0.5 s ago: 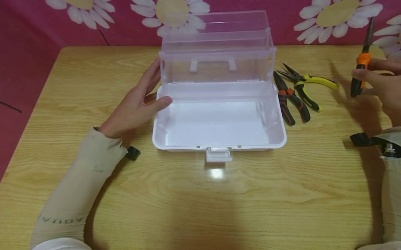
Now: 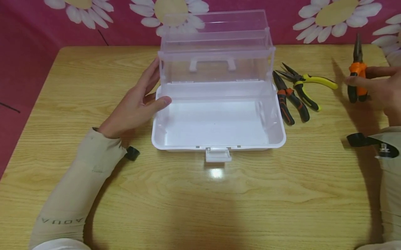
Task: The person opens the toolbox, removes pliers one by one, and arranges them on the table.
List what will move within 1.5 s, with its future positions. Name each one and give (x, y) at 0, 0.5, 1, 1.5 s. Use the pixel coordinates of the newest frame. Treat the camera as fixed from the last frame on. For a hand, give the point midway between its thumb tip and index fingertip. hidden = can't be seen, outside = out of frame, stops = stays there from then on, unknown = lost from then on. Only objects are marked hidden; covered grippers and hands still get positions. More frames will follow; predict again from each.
orange and black pliers: (358, 69) (353, 77) (348, 83) (348, 87)
right hand: (355, 73) (348, 84) (346, 90) (340, 103)

